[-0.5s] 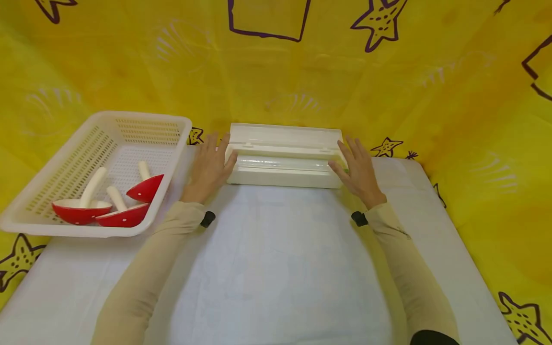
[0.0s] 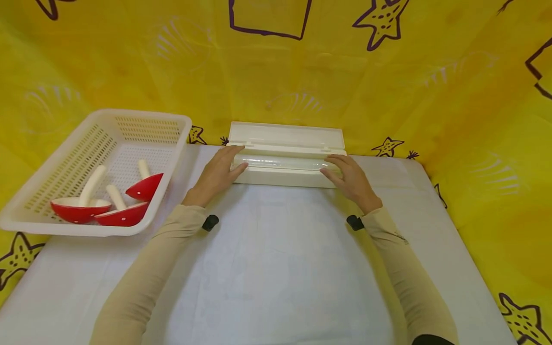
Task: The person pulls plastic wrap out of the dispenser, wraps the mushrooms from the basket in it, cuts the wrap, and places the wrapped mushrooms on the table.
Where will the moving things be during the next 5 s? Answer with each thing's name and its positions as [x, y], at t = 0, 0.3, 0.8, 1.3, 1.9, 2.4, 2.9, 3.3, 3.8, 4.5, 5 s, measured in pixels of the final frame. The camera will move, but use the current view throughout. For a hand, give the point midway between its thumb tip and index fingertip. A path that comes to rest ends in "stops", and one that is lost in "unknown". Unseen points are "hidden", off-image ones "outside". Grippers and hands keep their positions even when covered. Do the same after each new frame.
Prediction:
clear plastic wrap sheet: [284, 164] [283, 164] [285, 165] [285, 163] [286, 162] [287, 159] [286, 158] [288, 158] [289, 158] stops
left hand: [240, 155] [242, 162] [243, 165] [243, 160] [243, 154] [242, 151] [243, 149] [242, 149] [242, 147] [242, 144] [242, 141]
right hand: [321, 166] [318, 170] [320, 170] [321, 168] [323, 162] [325, 160] [326, 161] [332, 160] [334, 159] [337, 155] [339, 152]

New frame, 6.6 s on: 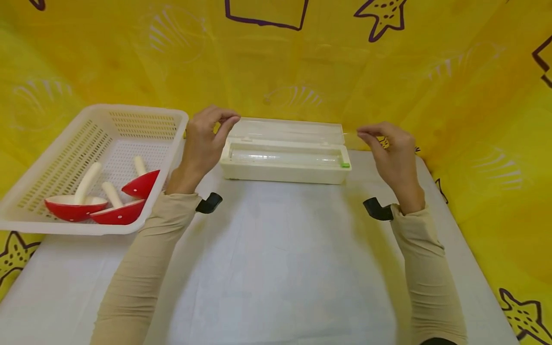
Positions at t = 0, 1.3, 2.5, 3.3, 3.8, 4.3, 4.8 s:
clear plastic wrap sheet: [293, 139] [297, 134] [298, 152] [291, 183] [288, 197] [286, 206] [284, 209]
left hand: [234, 117] [230, 107] [221, 139] [217, 200] [220, 230] [223, 248] [228, 256]
right hand: [358, 131] [374, 126] [381, 158] [365, 214] [352, 240] [338, 250] [333, 255]

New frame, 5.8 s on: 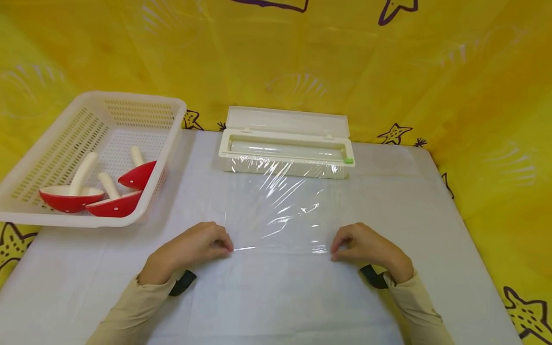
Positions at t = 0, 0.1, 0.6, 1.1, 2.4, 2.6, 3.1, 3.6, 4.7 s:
red-capped toy mushroom with white stem: [115, 198] [115, 198] [115, 198] [115, 198] [116, 200] [115, 200] [118, 198] [102, 192] [161, 176]
left hand: [225, 256] [225, 255] [218, 245] [171, 210] [125, 198] [125, 198] [118, 197] [97, 193] [145, 188]

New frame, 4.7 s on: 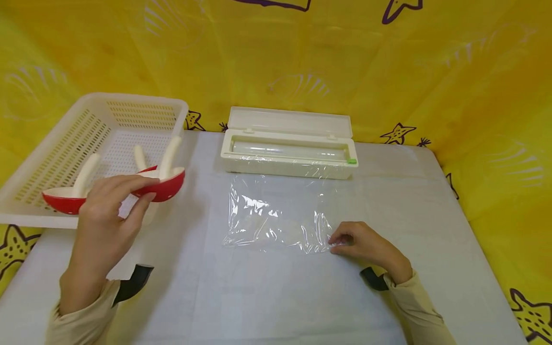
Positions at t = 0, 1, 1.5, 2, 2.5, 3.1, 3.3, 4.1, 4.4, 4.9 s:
red-capped toy mushroom with white stem: [163, 177] [228, 196] [258, 204] [281, 202] [281, 198] stops
left hand: [148, 190] [206, 212] [239, 220] [259, 211] [260, 204] [255, 203] [256, 201] [249, 195] [242, 208] [231, 240]

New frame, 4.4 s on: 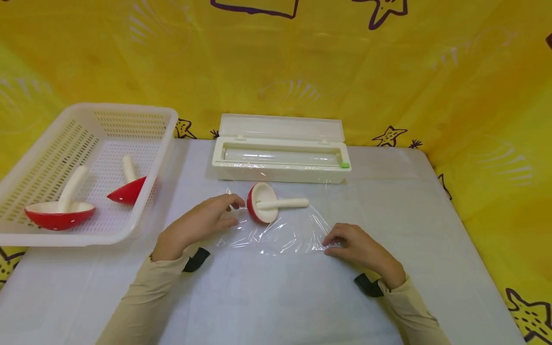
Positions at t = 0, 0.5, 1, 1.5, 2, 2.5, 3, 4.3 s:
clear plastic wrap sheet: [278, 215] [279, 214] [280, 213] [280, 210] [282, 204] [282, 196] [284, 191] [279, 189]
red-capped toy mushroom with white stem: [271, 204] [271, 204] [271, 204] [271, 204] [271, 202] [270, 199] [270, 194] [267, 194]
left hand: [235, 216] [225, 249] [223, 249] [222, 237] [225, 227] [232, 207] [235, 198] [241, 178]
right hand: [323, 253] [323, 252] [325, 253] [328, 248] [333, 234] [336, 224] [339, 212] [296, 188]

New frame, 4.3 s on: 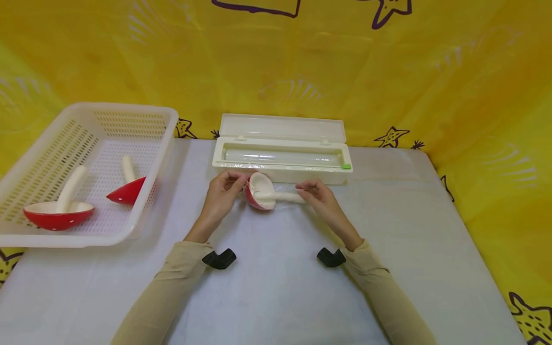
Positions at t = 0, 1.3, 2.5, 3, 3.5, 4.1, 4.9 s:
clear plastic wrap sheet: [279, 190] [280, 191] [282, 183] [281, 185] [282, 186] [282, 185] [283, 176]
red-capped toy mushroom with white stem: [267, 195] [272, 202] [273, 186] [270, 191] [271, 190] [270, 190] [270, 177]
left hand: [241, 179] [250, 186] [254, 183] [261, 190] [261, 191] [261, 190] [260, 176]
right hand: [297, 189] [291, 205] [300, 195] [296, 199] [294, 203] [296, 199] [298, 185]

